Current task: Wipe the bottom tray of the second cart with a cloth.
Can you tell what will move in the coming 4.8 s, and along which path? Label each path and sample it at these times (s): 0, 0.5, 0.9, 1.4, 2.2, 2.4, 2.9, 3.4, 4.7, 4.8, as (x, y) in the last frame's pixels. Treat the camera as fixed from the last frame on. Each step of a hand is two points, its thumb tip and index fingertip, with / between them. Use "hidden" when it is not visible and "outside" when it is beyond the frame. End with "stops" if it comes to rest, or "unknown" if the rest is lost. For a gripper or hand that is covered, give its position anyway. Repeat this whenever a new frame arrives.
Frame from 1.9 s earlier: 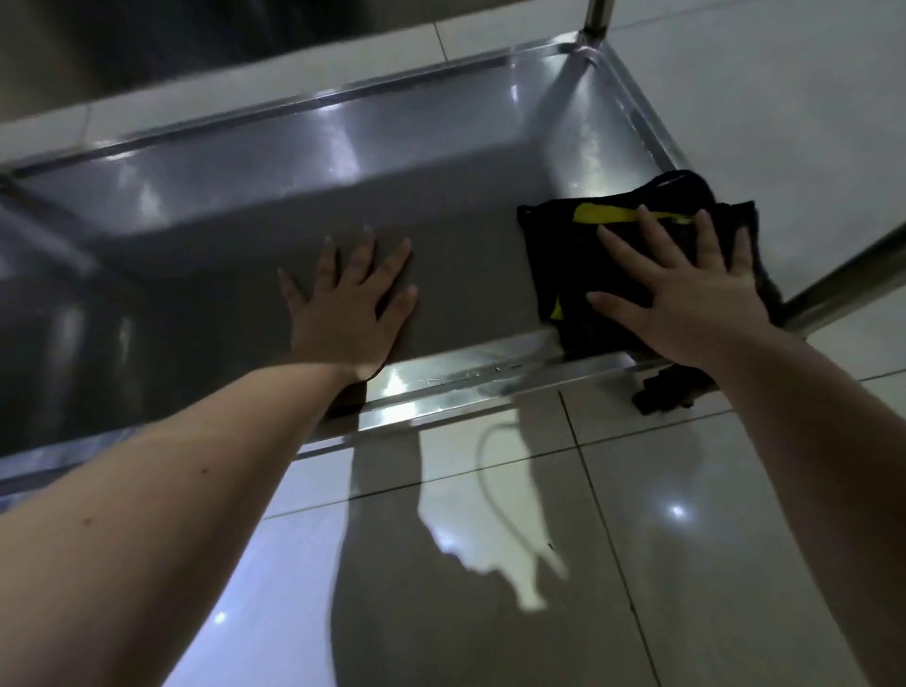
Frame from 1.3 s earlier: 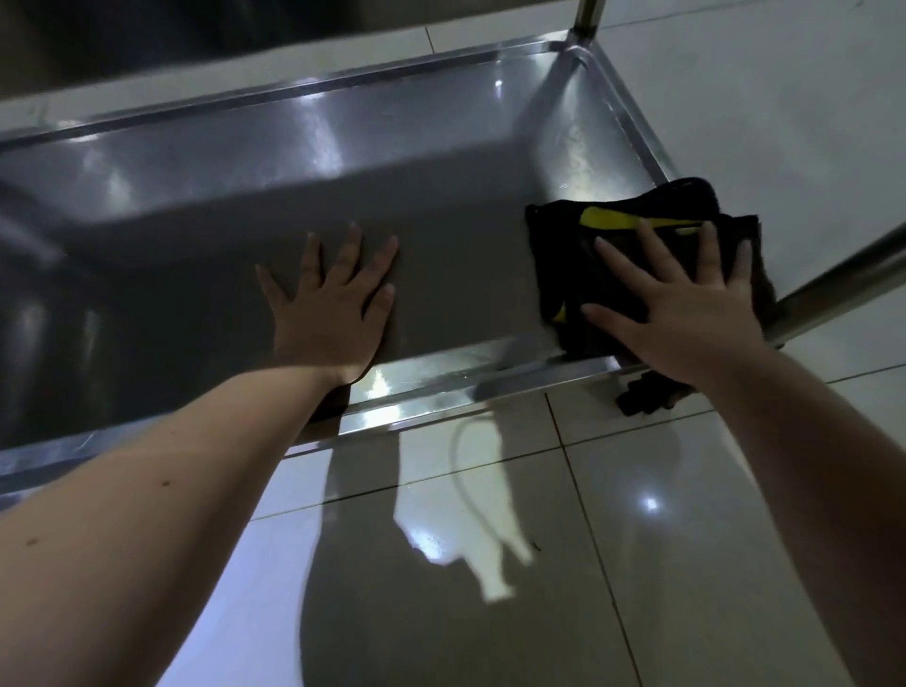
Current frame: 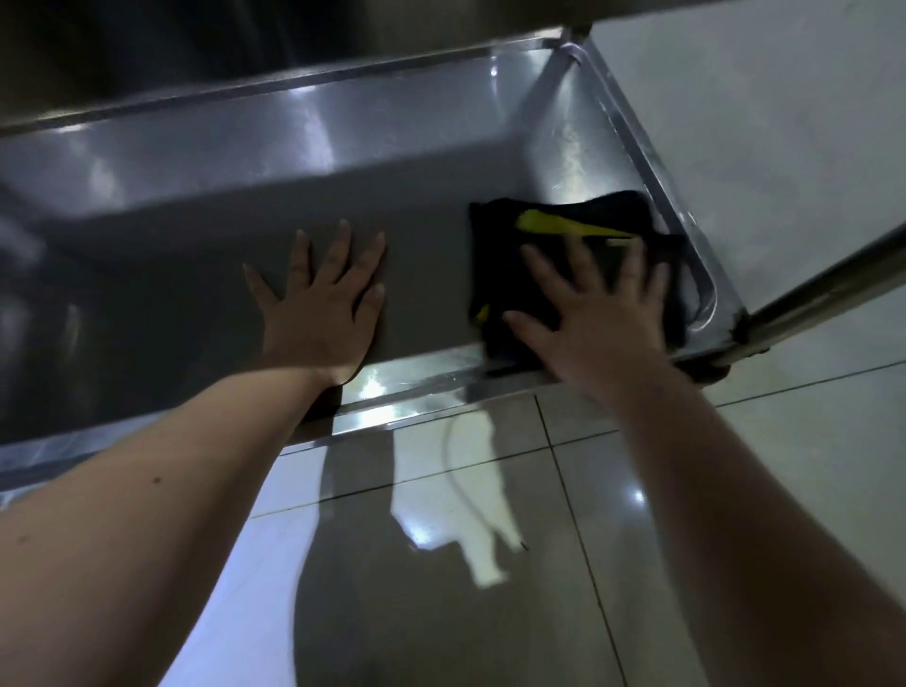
dark grey and yellow cloth: (578, 283) (618, 279) (448, 312) (523, 287) (356, 332) (289, 296) (292, 348) (406, 320) (145, 306) (142, 318)
left hand: (377, 282)/(379, 233) (372, 288)/(375, 238) (256, 323)/(261, 268) (257, 318)/(262, 266) (191, 334)/(176, 279) (187, 339)/(173, 283) (193, 335)/(176, 277) (204, 330)/(192, 277) (214, 295)/(186, 244) (220, 319)/(196, 266)
right hand: (506, 314)/(527, 244) (560, 311)/(578, 240) (376, 356)/(400, 279) (456, 310)/(485, 244) (289, 383)/(309, 302) (223, 343)/(236, 273) (233, 408)/(247, 328) (338, 364)/(365, 289) (321, 355)/(336, 294) (318, 357)/(335, 295)

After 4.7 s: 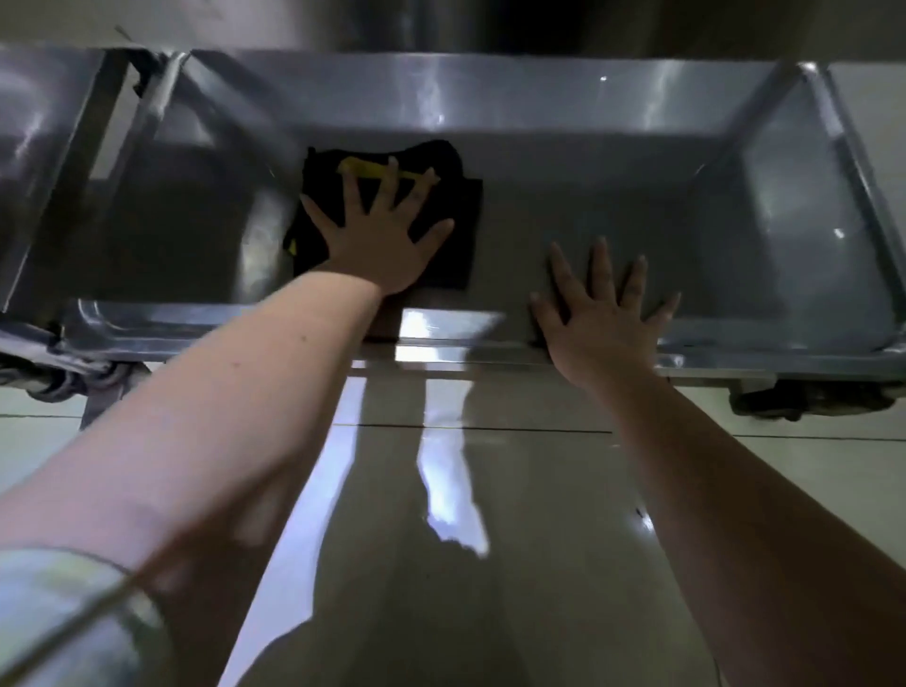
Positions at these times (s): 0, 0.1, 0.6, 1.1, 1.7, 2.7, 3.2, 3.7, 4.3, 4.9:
dark grey and yellow cloth: (388, 218) (389, 227) (390, 279) (392, 216) (391, 183) (378, 275) (174, 275) (198, 198) (183, 175) (179, 276)
left hand: (450, 221)/(430, 171) (457, 243)/(438, 193) (456, 294)/(441, 236) (458, 234)/(444, 181) (460, 199)/(433, 148) (452, 314)/(432, 244) (251, 293)/(227, 233) (269, 207)/(247, 158) (255, 188)/(233, 143) (261, 301)/(237, 241)
right hand: (537, 294)/(557, 245) (534, 295)/(556, 245) (494, 265)/(505, 221) (491, 262)/(503, 218) (492, 268)/(505, 220) (491, 269)/(502, 225) (396, 264)/(402, 215) (393, 264)/(400, 215) (397, 263)/(407, 212) (504, 282)/(511, 231)

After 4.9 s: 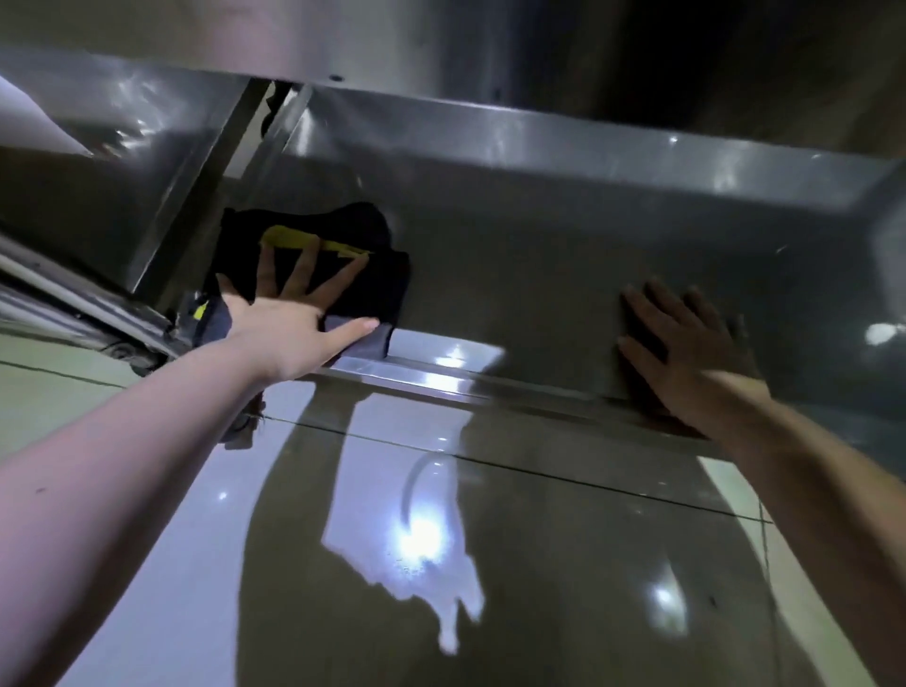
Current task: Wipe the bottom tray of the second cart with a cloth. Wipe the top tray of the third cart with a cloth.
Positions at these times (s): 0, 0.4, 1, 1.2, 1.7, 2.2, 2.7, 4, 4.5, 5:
dark grey and yellow cloth: (306, 283) (446, 214) (436, 236) (549, 314) (360, 280) (443, 305) (501, 316) hidden hidden hidden
left hand: (375, 318)/(360, 256) (527, 235)/(496, 186) (507, 265)/(481, 212) (628, 375)/(617, 297) (430, 323)/(413, 258) (518, 361)/(503, 289) (472, 423)/(463, 358) unknown
right hand: (617, 336)/(627, 284) (646, 353)/(656, 296) (646, 347)/(664, 291) (657, 345)/(668, 291) (599, 346)/(624, 297) (598, 349)/(622, 300) (535, 395)/(543, 374) unknown

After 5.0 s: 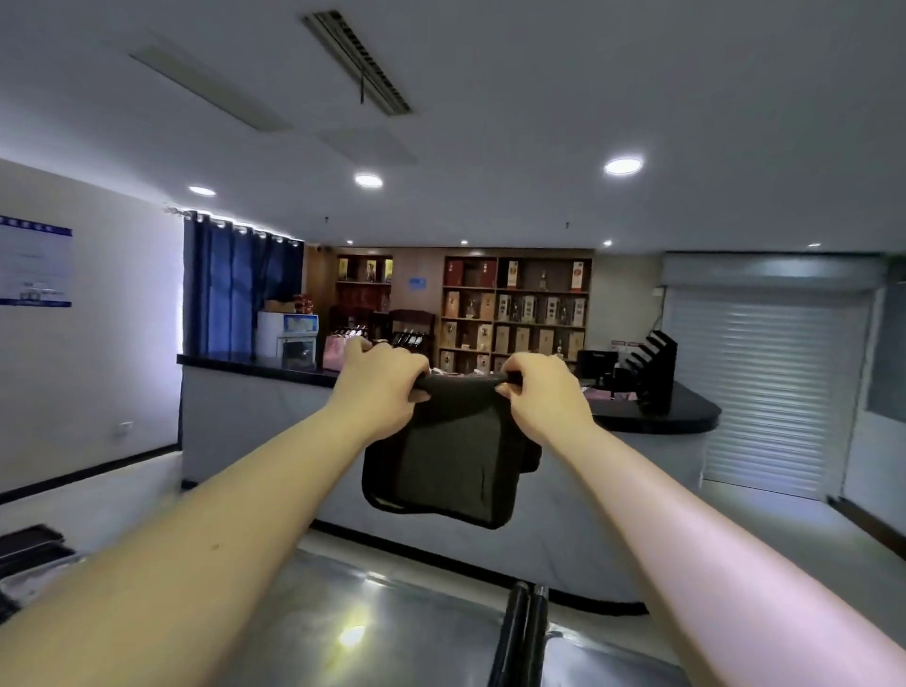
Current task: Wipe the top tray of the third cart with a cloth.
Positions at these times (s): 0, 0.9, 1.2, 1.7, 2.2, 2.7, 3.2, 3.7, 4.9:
dark grey and yellow cloth: (447, 448) (378, 485) (380, 542) (415, 638) outside outside outside outside (436, 605)
left hand: (426, 382)/(424, 376) (367, 459)/(367, 456) (373, 518)/(373, 517) (381, 656)/(394, 649) (355, 659)/(368, 639) (360, 656)/(373, 634) (359, 652)/(373, 633) (376, 623)/(385, 605) (382, 616)/(390, 597)
right hand: (497, 381)/(497, 371) (408, 459)/(413, 461) (413, 528)/(419, 529) (434, 685)/(435, 671) outside/(399, 686) outside outside outside (412, 602)/(429, 591)

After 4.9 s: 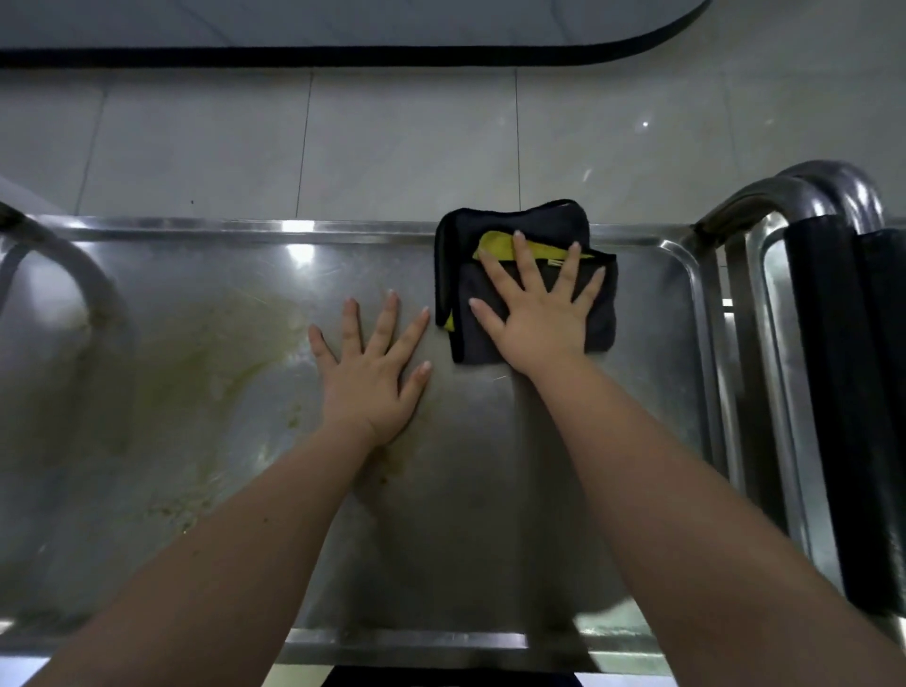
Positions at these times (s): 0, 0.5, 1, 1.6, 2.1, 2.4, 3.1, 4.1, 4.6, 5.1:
dark grey and yellow cloth: (524, 285) (518, 309) (596, 406) (628, 465) (643, 506) (470, 540) (437, 550) (552, 545) (445, 549) (448, 306)
left hand: (425, 358)/(417, 306) (427, 350)/(419, 298) (431, 349)/(426, 300) (432, 348)/(427, 300) (434, 350)/(429, 302) (435, 350)/(431, 301) (436, 349)/(430, 300) (438, 353)/(432, 303) (333, 335)/(329, 289) (336, 329)/(334, 282)
right hand: (472, 300)/(489, 251) (471, 325)/(486, 274) (538, 412)/(564, 360) (570, 466)/(601, 412) (592, 518)/(620, 461) (418, 577)/(436, 505) (387, 593)/(402, 520) (506, 570)/(529, 504) (392, 584)/(409, 509) (391, 322)/(415, 268)

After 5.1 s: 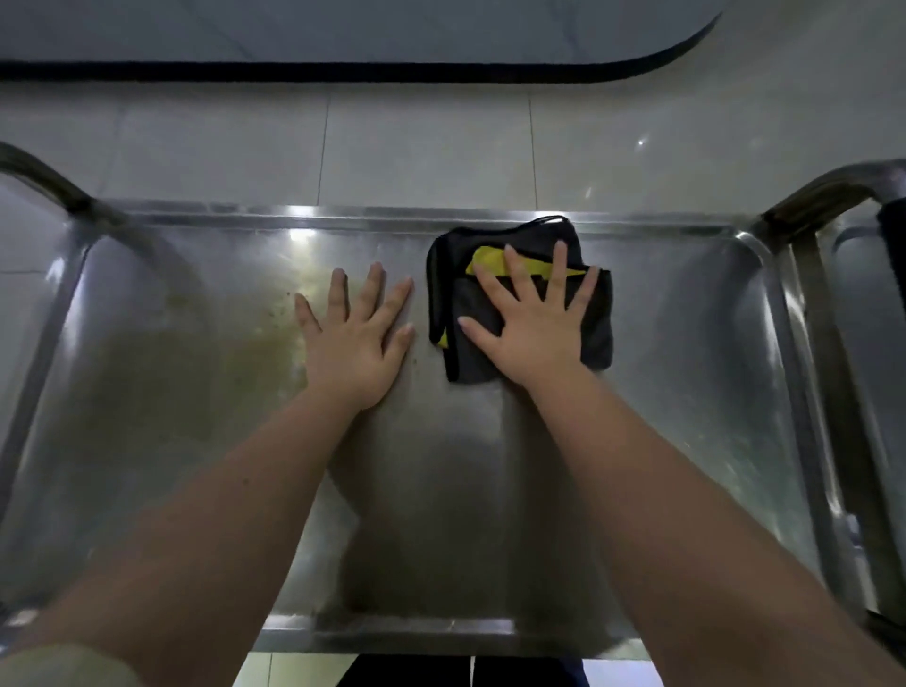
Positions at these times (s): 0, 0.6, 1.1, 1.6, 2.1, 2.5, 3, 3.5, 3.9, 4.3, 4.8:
dark grey and yellow cloth: (520, 300) (518, 340) (523, 551) (542, 297) (592, 417) (621, 375) (670, 292) (704, 514) (575, 536) (702, 527) (486, 539)
left hand: (406, 323)/(402, 277) (409, 321)/(402, 275) (412, 320)/(403, 273) (413, 318)/(402, 270) (456, 333)/(451, 287) (491, 335)/(480, 287) (490, 335)/(480, 286) (490, 335)/(478, 289) (490, 336)/(477, 289) (487, 338)/(476, 291) (423, 393)/(418, 347)
right hand: (463, 315)/(483, 262) (466, 353)/(481, 297) (466, 596)/(470, 512) (487, 315)/(506, 265) (542, 435)/(549, 372) (576, 394)/(589, 334) (636, 294)/(647, 245) (655, 524)/(673, 461) (541, 556)/(543, 480) (650, 537)/(666, 466) (464, 581)/(466, 500)

